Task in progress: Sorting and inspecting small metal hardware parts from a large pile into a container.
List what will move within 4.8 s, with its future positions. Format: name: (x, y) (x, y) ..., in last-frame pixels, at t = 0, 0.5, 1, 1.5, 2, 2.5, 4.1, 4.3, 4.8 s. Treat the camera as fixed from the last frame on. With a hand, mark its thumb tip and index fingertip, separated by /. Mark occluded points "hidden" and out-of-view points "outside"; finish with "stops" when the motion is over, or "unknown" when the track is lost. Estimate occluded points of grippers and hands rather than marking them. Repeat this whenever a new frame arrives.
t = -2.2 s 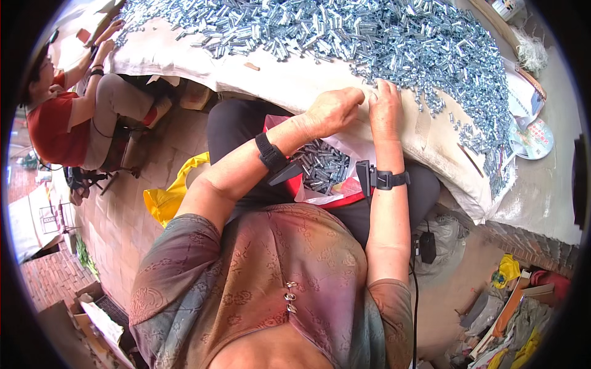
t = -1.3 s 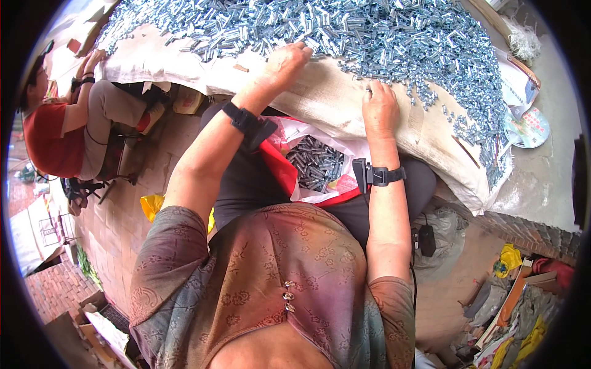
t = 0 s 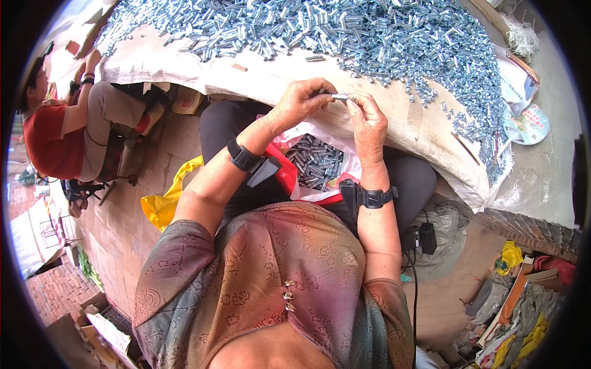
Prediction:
silver metal sleeve: hidden hidden (324, 66) (339, 91) (342, 91) hidden hidden hidden hidden
left hand: (332, 99)/(334, 95) (323, 68)/(325, 62) (328, 74)/(331, 65) (330, 83)/(332, 82) (335, 88)/(336, 86) (338, 94)/(342, 88) (334, 95)/(339, 88) (336, 94)/(336, 87) (336, 88)/(335, 86)
right hand: (352, 102)/(354, 97) (371, 83)/(374, 77) (363, 88)/(366, 85) (351, 97)/(352, 92) (350, 99)/(352, 95) (385, 92)/(390, 84) (349, 96)/(352, 88) stops

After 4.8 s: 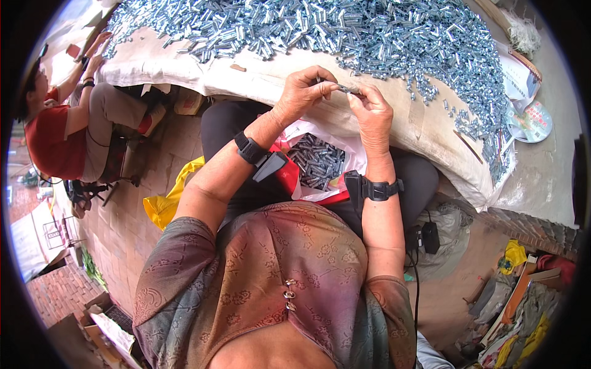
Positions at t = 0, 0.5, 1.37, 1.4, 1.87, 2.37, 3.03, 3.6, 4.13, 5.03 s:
silver metal sleeve: hidden hidden hidden hidden (325, 69) (339, 87) (346, 88) hidden hidden hidden
left hand: (335, 87)/(335, 85) (348, 101)/(348, 96) (298, 40)/(295, 37) (297, 41)/(294, 38) (323, 69)/(328, 63) (330, 80)/(334, 79) (336, 79)/(340, 81) (337, 76)/(338, 73) (322, 44)/(327, 43) (327, 91)/(332, 83)
right hand: (349, 97)/(354, 87) (352, 107)/(355, 101) (356, 81)/(354, 75) (355, 81)/(354, 75) (351, 89)/(353, 83) (349, 93)/(350, 86) (351, 96)/(354, 90) (384, 86)/(389, 76) (377, 79)/(376, 80) (350, 93)/(352, 84)

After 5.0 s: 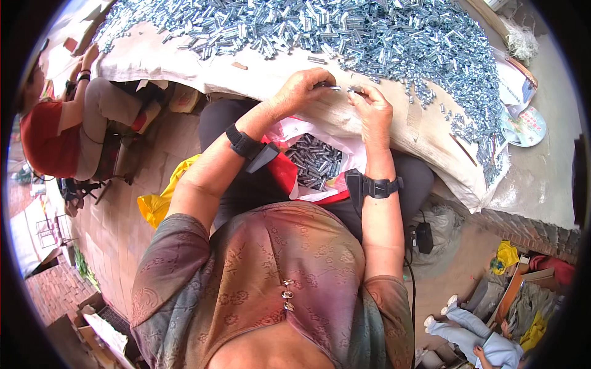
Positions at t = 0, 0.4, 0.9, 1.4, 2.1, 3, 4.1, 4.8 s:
silver metal sleeve: (333, 88) (337, 91) (340, 98) hidden hidden hidden hidden hidden
silver metal sleeve: hidden hidden hidden hidden (327, 71) (334, 90) (337, 93) (340, 100)
left hand: (328, 92)/(333, 85) (333, 95)/(333, 88) (339, 97)/(339, 88) (343, 135)/(349, 125) (329, 73)/(331, 66) (324, 80)/(327, 81) (328, 86)/(331, 83) (337, 99)/(337, 96)
right hand: (350, 95)/(353, 86) (348, 97)/(350, 88) (342, 104)/(343, 95) (376, 87)/(380, 81) (361, 91)/(362, 82) (344, 100)/(346, 89) (344, 101)/(342, 94) (341, 107)/(343, 100)

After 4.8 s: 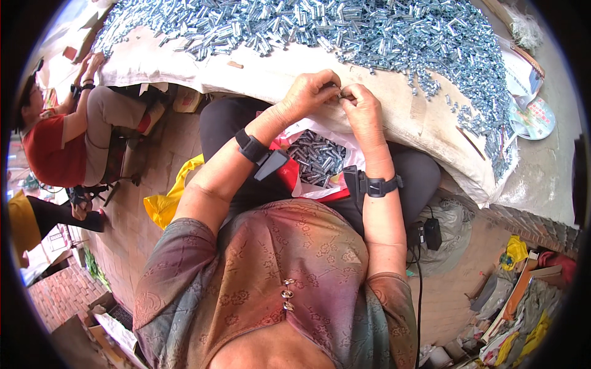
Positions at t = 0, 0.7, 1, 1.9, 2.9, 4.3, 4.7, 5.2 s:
silver metal sleeve: hidden (329, 72) (324, 44) (333, 81) hidden hidden hidden hidden
left hand: (337, 92)/(336, 89) (326, 66)/(330, 65) (316, 43)/(322, 40) (326, 85)/(329, 77) (345, 99)/(347, 94) (346, 69)/(349, 66) (332, 84)/(336, 77) (334, 89)/(335, 83)
right hand: (341, 100)/(343, 94) (375, 74)/(373, 69) (373, 78)/(372, 71) (346, 87)/(348, 79) (367, 98)/(366, 92) (383, 86)/(386, 79) (365, 89)/(367, 82) (357, 90)/(357, 85)

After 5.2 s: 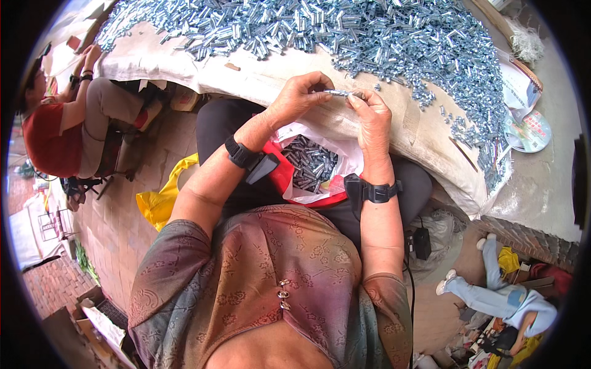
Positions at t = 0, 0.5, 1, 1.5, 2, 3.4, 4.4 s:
left hand: (329, 97)/(330, 91) (328, 90)/(331, 85) (335, 104)/(340, 99) (314, 50)/(319, 47) (335, 51)/(338, 41) (322, 97)/(324, 93) (337, 137)/(343, 128)
right hand: (352, 98)/(352, 93) (350, 95)/(351, 90) (352, 105)/(354, 97) (372, 94)/(375, 91) (372, 90)/(369, 86) (346, 100)/(346, 91) (390, 94)/(403, 82)

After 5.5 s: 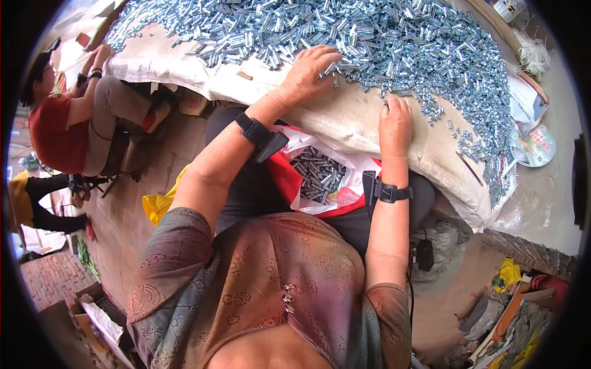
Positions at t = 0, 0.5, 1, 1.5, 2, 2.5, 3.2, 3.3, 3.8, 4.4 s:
silver metal sleeve: (330, 68) (343, 88) (339, 101) (348, 105) hidden hidden hidden hidden hidden hidden
left hand: (334, 79)/(342, 59) (335, 89)/(338, 86) (334, 105)/(339, 99) (341, 108)/(342, 101) (351, 116)/(352, 110) (343, 82)/(349, 78) (334, 99)/(338, 93) (334, 101)/(339, 94) (336, 107)/(338, 103) (344, 105)/(345, 101)
right hand: (385, 107)/(387, 99) (383, 110)/(383, 104) (358, 111)/(363, 100) (353, 111)/(358, 101) (354, 121)/(354, 111) (383, 105)/(386, 95) (362, 109)/(365, 101) (361, 109)/(364, 100) (358, 111)/(361, 99) (353, 115)/(356, 107)

